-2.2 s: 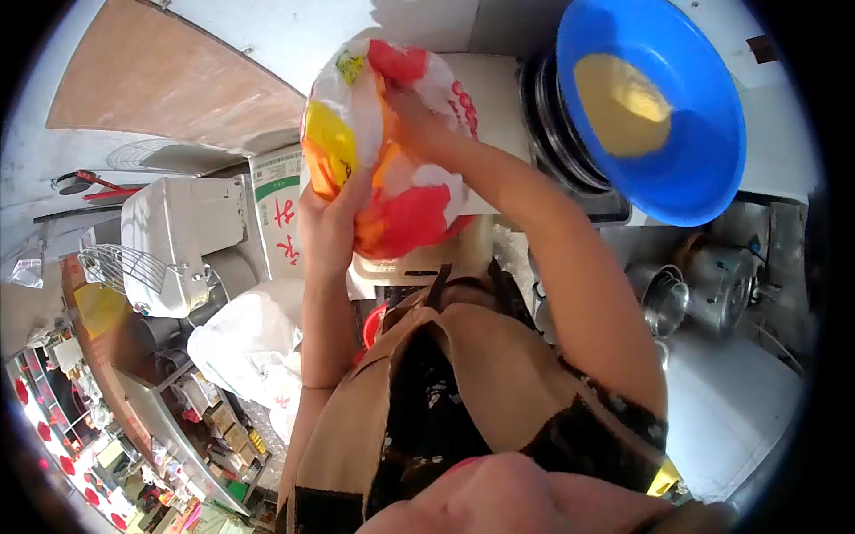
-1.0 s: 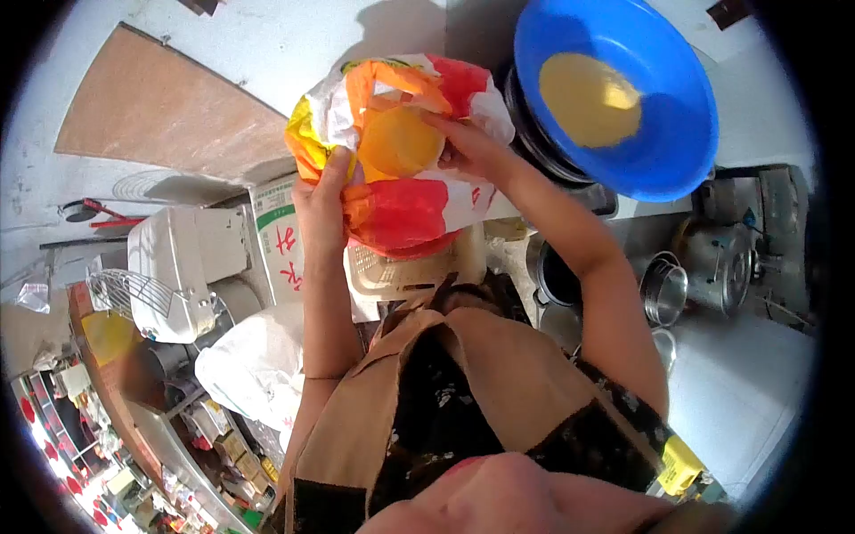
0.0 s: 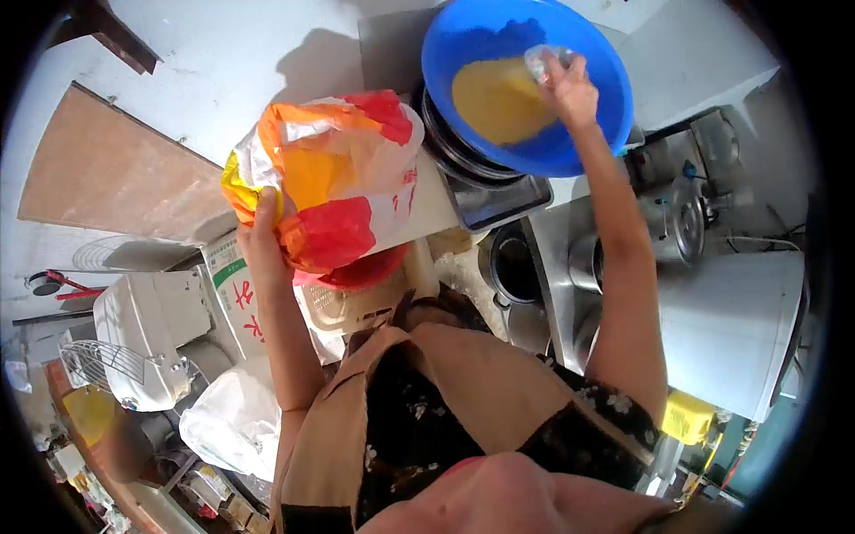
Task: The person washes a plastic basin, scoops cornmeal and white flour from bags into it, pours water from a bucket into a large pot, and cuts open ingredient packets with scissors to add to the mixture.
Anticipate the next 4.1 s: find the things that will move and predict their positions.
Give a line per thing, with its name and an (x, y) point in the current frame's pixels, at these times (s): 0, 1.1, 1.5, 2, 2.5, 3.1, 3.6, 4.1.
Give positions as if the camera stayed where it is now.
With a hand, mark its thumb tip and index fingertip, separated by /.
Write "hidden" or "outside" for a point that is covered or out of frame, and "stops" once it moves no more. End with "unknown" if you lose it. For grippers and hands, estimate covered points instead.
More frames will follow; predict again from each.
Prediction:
red, orange and white cornmeal bag: (325, 180) (348, 191) (352, 196) (334, 187) (316, 167) (318, 127) (300, 166) (316, 161)
small white bowl: (548, 64) hidden hidden (332, 160) (480, 92) (568, 57) (413, 57) (399, 182)
left hand: (266, 188)/(268, 177) (291, 185)/(291, 182) (266, 189)/(270, 187) (262, 193)/(266, 186) (250, 168)/(253, 159) (241, 60)/(237, 64) (208, 180)/(199, 161) (208, 138)/(192, 95)
right hand: (544, 79)/(550, 52) (278, 183)/(280, 180) (291, 156)/(276, 159) (351, 124)/(348, 135) (517, 81)/(496, 83) (563, 75)/(570, 50) (455, 38)/(438, 42) (418, 167)/(394, 170)

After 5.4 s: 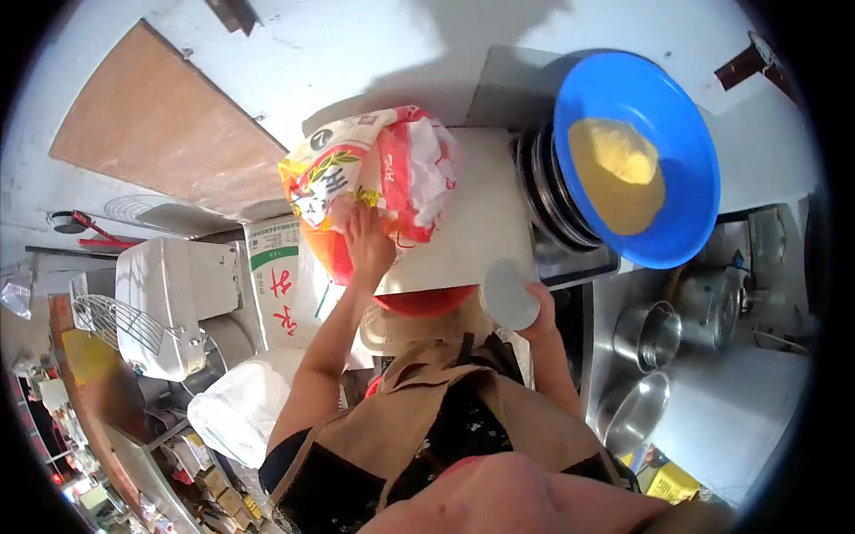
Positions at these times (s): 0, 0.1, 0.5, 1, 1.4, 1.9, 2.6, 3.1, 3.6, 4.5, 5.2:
small white bowl: (512, 294) (522, 300) (586, 304) (678, 307) (677, 346) (332, 467) (285, 430) (269, 415) (234, 451) hidden (258, 424)
blue plastic basin: (636, 159) (636, 159) (636, 159) (638, 160) (534, 277) (363, 480) (364, 465) (366, 460) (352, 473) stops
left hand: (382, 229)/(374, 206) (385, 251)/(382, 228) (568, 222)/(554, 203) (615, 220)/(607, 204) (495, 437)/(477, 415) (412, 511)/(403, 504) (395, 496)/(394, 492) (393, 502)/(394, 497) (402, 508)/(397, 503) (386, 509)/(386, 503) (388, 513)/(388, 506)
right hand: (533, 285)/(511, 272) (545, 290)/(520, 277) (613, 294)/(589, 283) (697, 303)/(677, 280) (647, 356)/(671, 314) (340, 470)/(333, 457) (254, 409)/(239, 405) (264, 420)/(268, 412) (225, 448)/(230, 439) (250, 416)/(239, 412) (249, 423)/(253, 420)

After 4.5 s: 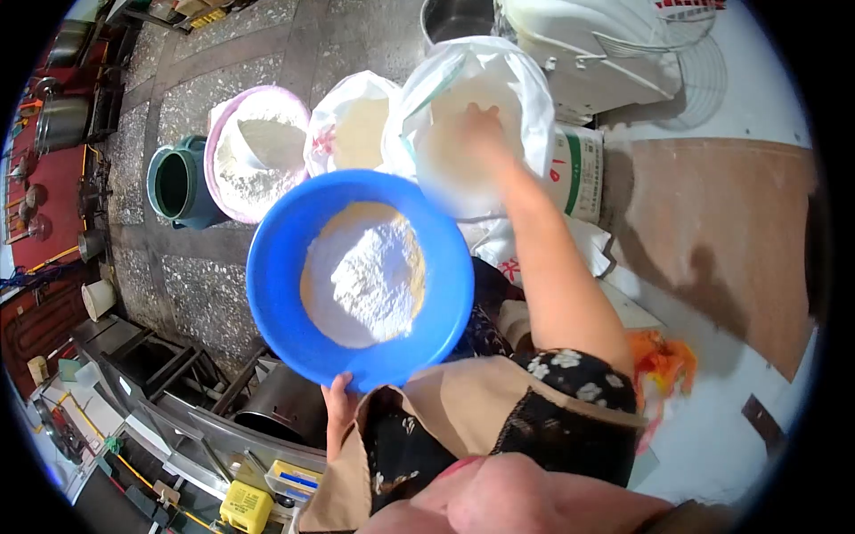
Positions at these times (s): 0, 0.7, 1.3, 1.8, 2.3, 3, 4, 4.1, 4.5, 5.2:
small white bowl: hidden (449, 143) (387, 286) (469, 122) (468, 134) (467, 161) (463, 151) (463, 151) (462, 149) (369, 338)
blue plastic basin: (359, 280) (359, 283) (356, 313) (354, 281) (353, 284) (348, 314) (362, 292) (362, 294) (360, 293) (363, 319)
left hand: (350, 378)/(344, 360) (346, 384)/(342, 367) (336, 381)/(333, 363) (337, 379)/(333, 361) (348, 385)/(343, 372) (327, 386)/(327, 372) (346, 381)/(343, 368) (348, 385)/(345, 374) (348, 396)/(343, 379) (335, 386)/(336, 371)
right hand: (458, 128)/(467, 111) (455, 131)/(454, 135) (401, 295)/(401, 262) (462, 128)/(471, 110) (436, 158)/(444, 154) (500, 156)/(490, 150) (438, 148)/(441, 138) (432, 155)/(433, 148) (474, 141)/(470, 140) (382, 341)/(367, 342)

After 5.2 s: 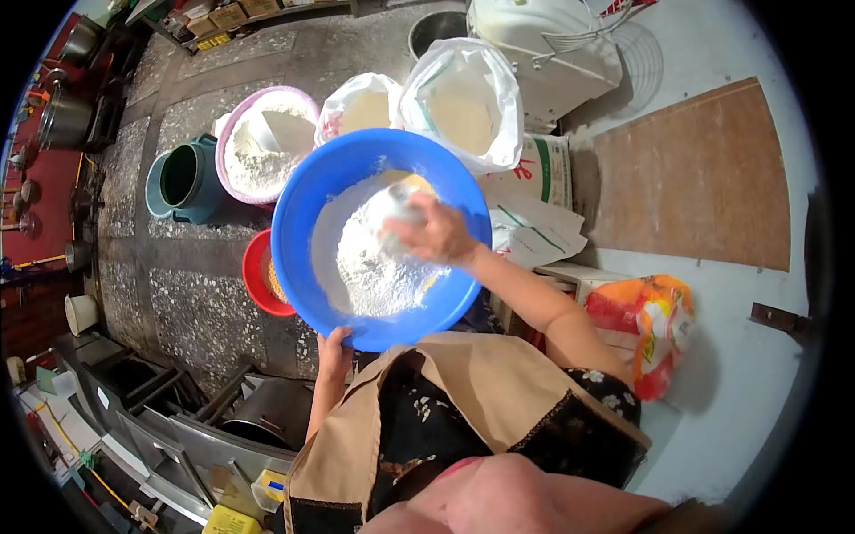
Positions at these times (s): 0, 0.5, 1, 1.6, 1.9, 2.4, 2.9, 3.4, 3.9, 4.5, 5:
small white bowl: (398, 218) (426, 172) (448, 139) (444, 162) (403, 184) (429, 147) (450, 117) (465, 129) (488, 216) (642, 294) (633, 294)
blue plastic basin: (381, 240) (382, 239) (383, 237) (381, 257) (395, 244) (383, 243) (386, 237) (387, 248) (404, 274) (409, 276) (388, 272)
left hand: (347, 328)/(347, 315) (358, 316)/(349, 306) (359, 320)/(352, 308) (344, 343)/(346, 331) (353, 327)/(353, 314) (363, 313)/(353, 305) (361, 320)/(354, 308) (348, 335)/(344, 317) (352, 347)/(353, 339) (369, 355)/(364, 337) (379, 353)/(372, 343)
right hand: (409, 226)/(399, 214) (438, 125)/(440, 115) (444, 130)/(441, 136) (458, 152)/(457, 135) (426, 195)/(418, 180) (433, 139)/(437, 134) (456, 116)/(452, 123) (478, 124)/(473, 111) (509, 248)/(533, 229) (643, 284)/(656, 279) (629, 243)/(643, 238)

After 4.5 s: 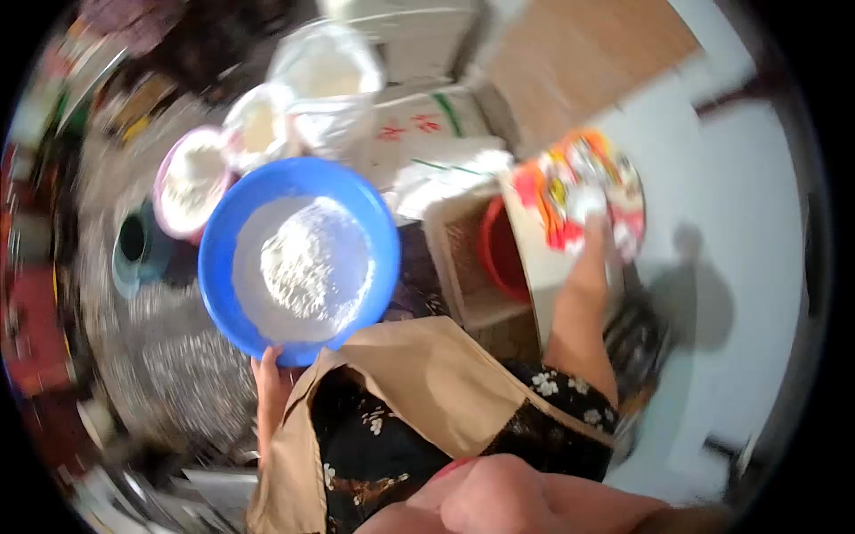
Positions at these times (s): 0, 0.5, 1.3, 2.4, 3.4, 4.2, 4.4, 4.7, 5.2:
small white bowl: (585, 204) (558, 199) hidden (554, 469) hidden hidden hidden hidden hidden
blue plastic basin: (299, 262) (287, 266) (226, 343) (176, 454) (92, 421) (31, 290) (27, 260) (20, 215) (34, 134)
stainless steel basin: hidden hidden (440, 498) (440, 498) outside (35, 346) (25, 317) (20, 288) hidden
left hand: (278, 348)/(275, 333) (295, 347)/(291, 340) (289, 395)/(284, 387) (397, 513)/(372, 501) (187, 512)/(193, 513) (39, 352)/(40, 351) (28, 318)/(28, 318) (21, 284)/(21, 283) (18, 173)/(18, 173)
right hand: (595, 203)/(608, 192) (555, 161)/(568, 151) (141, 282)/(153, 264) (139, 487)/(132, 472) (69, 432)/(66, 419) (15, 268)/(18, 257) (14, 236)/(18, 226) (14, 192)/(19, 186) unknown

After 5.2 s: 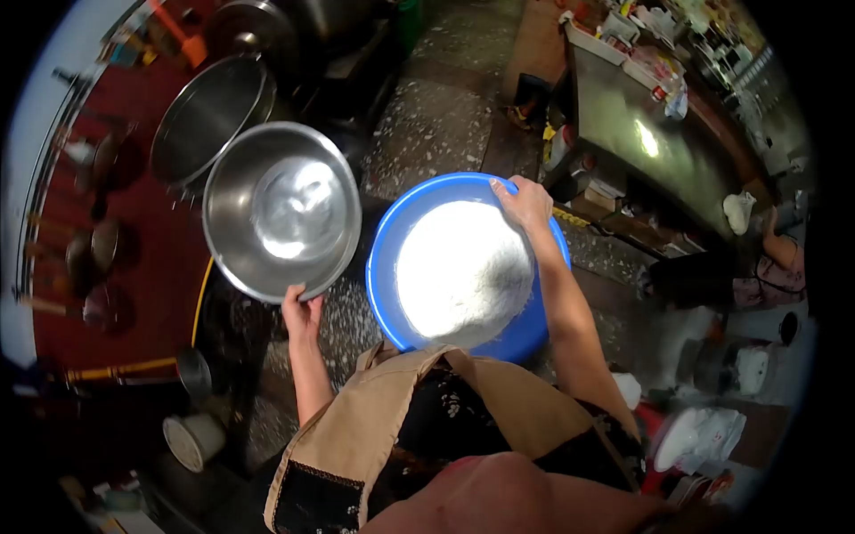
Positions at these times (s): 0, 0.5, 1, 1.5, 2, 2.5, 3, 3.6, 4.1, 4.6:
blue plastic basin: (468, 270) (472, 81) (477, 3) outside outside outside outside outside stops
stainless steel basin: (282, 212) outside outside outside outside outside outside outside stops
left hand: (301, 283)/(300, 283) (397, 27)/(401, 29) outside outside outside outside outside outside outside outside
right hand: (495, 182)/(512, 187) (479, 13)/(490, 22) outside outside outside outside outside outside/(618, 4) outside outside

